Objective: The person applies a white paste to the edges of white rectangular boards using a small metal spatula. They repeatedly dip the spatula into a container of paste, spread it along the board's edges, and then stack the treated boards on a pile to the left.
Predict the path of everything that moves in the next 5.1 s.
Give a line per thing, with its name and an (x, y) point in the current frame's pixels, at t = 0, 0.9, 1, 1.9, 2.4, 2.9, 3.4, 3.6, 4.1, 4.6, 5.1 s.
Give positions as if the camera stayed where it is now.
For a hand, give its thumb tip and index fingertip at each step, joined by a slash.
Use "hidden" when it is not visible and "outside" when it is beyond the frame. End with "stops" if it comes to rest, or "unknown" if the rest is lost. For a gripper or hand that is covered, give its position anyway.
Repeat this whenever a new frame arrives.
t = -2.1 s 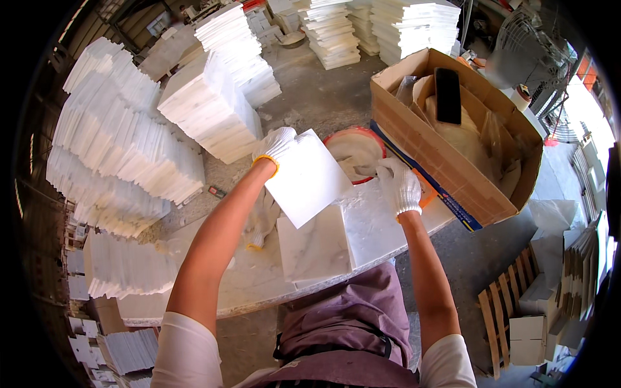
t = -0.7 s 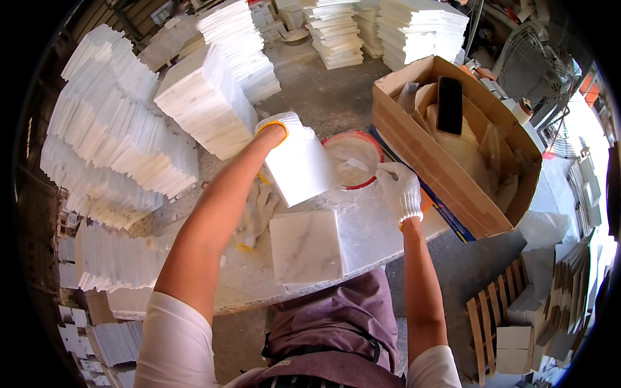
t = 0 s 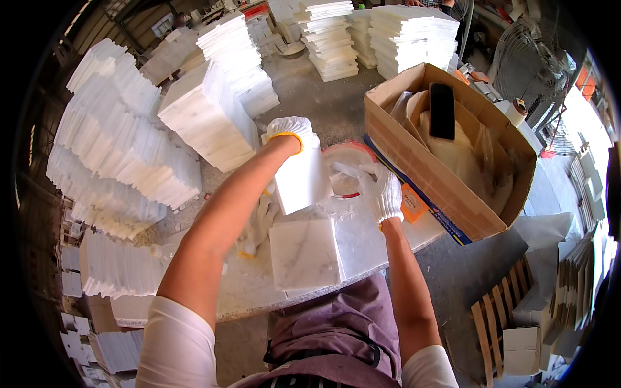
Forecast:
white square marble tile: (301, 177) (316, 262) (317, 262) (315, 261) stops
small flat metal spatula blade: (346, 170) (402, 267) (399, 269) (408, 266) (345, 241) (333, 242) (332, 247) (333, 247) (334, 246) (335, 248) (331, 252)
left hand: (313, 139)/(303, 137) (329, 231)/(317, 228) (332, 232)/(321, 229) (361, 334)/(371, 307) (328, 297)/(328, 281) (329, 294)/(327, 281) stops
right hand: (365, 175)/(363, 173) (397, 283)/(394, 277) (394, 282)/(391, 278) (404, 283)/(399, 277) (367, 252)/(364, 244) (356, 249)/(350, 239) (358, 253)/(350, 243) (359, 253)/(350, 244) (358, 257)/(351, 246) (361, 263)/(350, 250) (361, 263)/(350, 251)

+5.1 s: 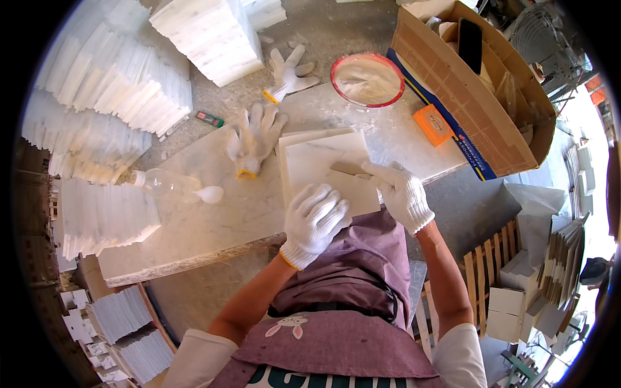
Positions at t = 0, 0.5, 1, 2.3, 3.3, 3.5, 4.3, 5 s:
small flat metal spatula blade: (349, 170) (397, 221) hidden hidden hidden (368, 207) (353, 157) (391, 196)
left hand: (345, 219)/(346, 206) (348, 236)/(342, 219) (362, 245)/(360, 240) (345, 230)/(350, 206) (339, 224)/(348, 207) (341, 224)/(348, 207) (336, 221)/(346, 210) (340, 226)/(346, 207)
right hand: (383, 184)/(371, 169) (413, 239)/(407, 223) (368, 258)/(367, 232) (375, 196)/(366, 187) (372, 203)/(365, 197) (385, 212)/(382, 205) (377, 165)/(369, 154) (406, 212)/(399, 200)

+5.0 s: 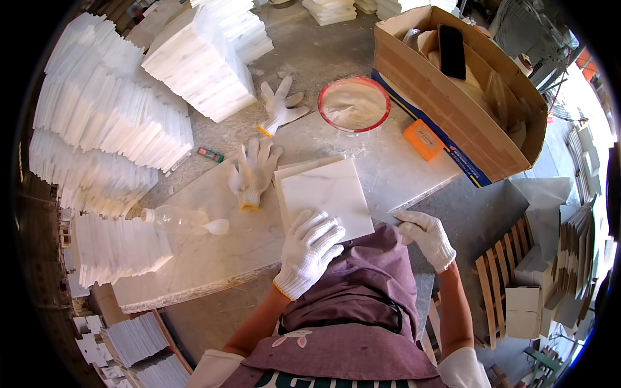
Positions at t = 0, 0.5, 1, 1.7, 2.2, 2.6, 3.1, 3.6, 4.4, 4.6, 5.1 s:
white square marble tile: (326, 201) (324, 199) (312, 203) (317, 202) (315, 203) (315, 203) (284, 206) (282, 213) (303, 219) stops
small flat metal spatula blade: (388, 214) (397, 208) (324, 161) (300, 175) (296, 191) (294, 189) (321, 186) (265, 201) (279, 226) (278, 225) (266, 226)
left hand: (339, 247)/(343, 230) (342, 229)/(350, 207) (328, 233)/(312, 215) (322, 233)/(311, 214) (320, 236)/(307, 217) (322, 233)/(305, 215) (280, 240)/(263, 225) (275, 243)/(266, 230) (286, 257)/(289, 246) (286, 256)/(285, 242) (287, 256)/(285, 242)
right hand: (404, 228)/(396, 217) (405, 230)/(399, 215) (351, 184)/(344, 163) (332, 197)/(322, 176) (328, 214)/(318, 192) (325, 212)/(314, 190) (331, 212)/(322, 206) (288, 219)/(277, 192) (298, 240)/(286, 218) (298, 241)/(285, 217) (284, 244)/(276, 218)

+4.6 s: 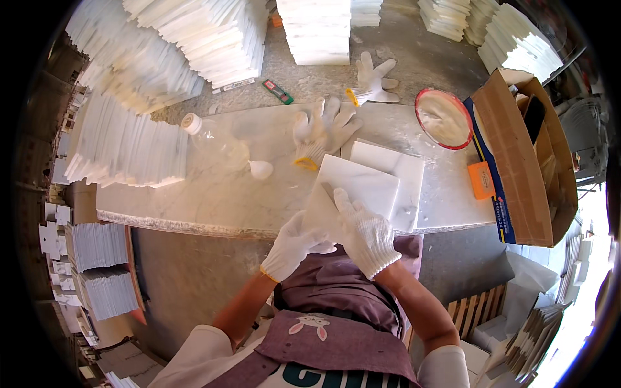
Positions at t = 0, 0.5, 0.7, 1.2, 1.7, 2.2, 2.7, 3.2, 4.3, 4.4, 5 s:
white square marble tile: (351, 200) (355, 198) (355, 198) (354, 198) (354, 198) (355, 197) (353, 199) (369, 184) (407, 202) stops
small flat metal spatula blade: (331, 196) (317, 192) (332, 197) (328, 187) (317, 183) (307, 193) (331, 183) (405, 191) (411, 177) (402, 188) (397, 203)
left hand: (323, 231)/(323, 215) (326, 232)/(325, 215) (327, 232)/(329, 216) (325, 231)/(327, 217) (325, 230)/(326, 218) (324, 230)/(327, 217) (320, 223)/(323, 211) (351, 215)/(339, 191) (385, 237)/(395, 206) stops
right hand: (344, 220)/(343, 192) (329, 218)/(331, 188) (339, 220)/(342, 192) (338, 208)/(336, 183) (333, 200)/(330, 177) (324, 210)/(319, 192) (347, 209)/(340, 183) (405, 208)/(398, 199) (426, 209)/(429, 185) (421, 219)/(425, 195) (423, 228)/(424, 206)

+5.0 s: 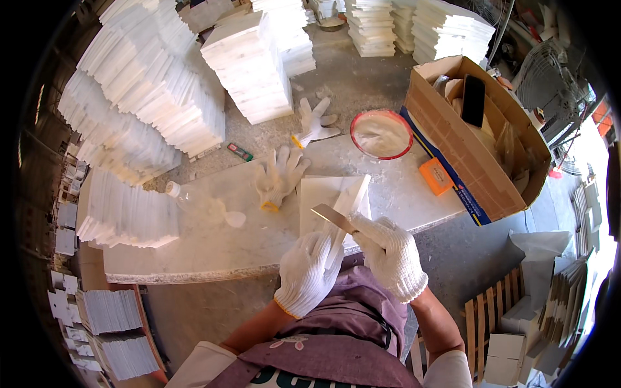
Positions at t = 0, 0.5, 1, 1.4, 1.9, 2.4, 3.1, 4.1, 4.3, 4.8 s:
white square marble tile: (348, 217) (351, 217) (352, 216) (351, 217) (350, 215) (354, 229) (352, 221) (355, 220) stops
small flat metal spatula blade: (333, 217) (365, 188) (337, 210) (337, 209) (334, 226) (398, 226) (394, 208) (393, 217) (394, 222) (389, 225)
left hand: (339, 253)/(335, 224) (344, 257)/(345, 227) (342, 256)/(342, 229) (342, 255)/(340, 239) (344, 256)/(346, 242) (349, 259)/(352, 235) (368, 253)/(373, 238) (370, 249)/(374, 230) (370, 251)/(369, 230) (349, 232)/(348, 212)
right hand: (364, 233)/(358, 214) (383, 213)/(380, 191) (367, 223)/(363, 202) (366, 228)/(360, 205) (363, 241)/(356, 224) (401, 255)/(398, 230) (392, 229)/(390, 227) (399, 236)/(396, 235) (398, 238)/(394, 238) (394, 240)/(393, 225)

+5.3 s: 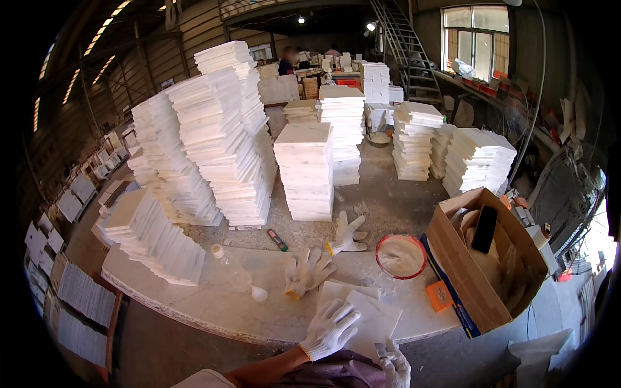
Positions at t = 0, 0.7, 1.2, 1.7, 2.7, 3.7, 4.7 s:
small flat metal spatula blade: (381, 351) (387, 349) (385, 349) (385, 333) hidden (368, 364) (425, 351)
left hand: (355, 328)/(358, 314) (355, 328)/(357, 314) (354, 327)/(357, 315) (353, 327)/(356, 315) (356, 326)/(359, 316) (352, 325)/(356, 315) (337, 339)/(332, 338)
right hand: (384, 357)/(386, 343) (389, 356)/(384, 352) (386, 357)/(390, 342) (388, 342)/(396, 323) (378, 355)/(382, 340) (370, 373)/(382, 357) (402, 365)/(407, 354)

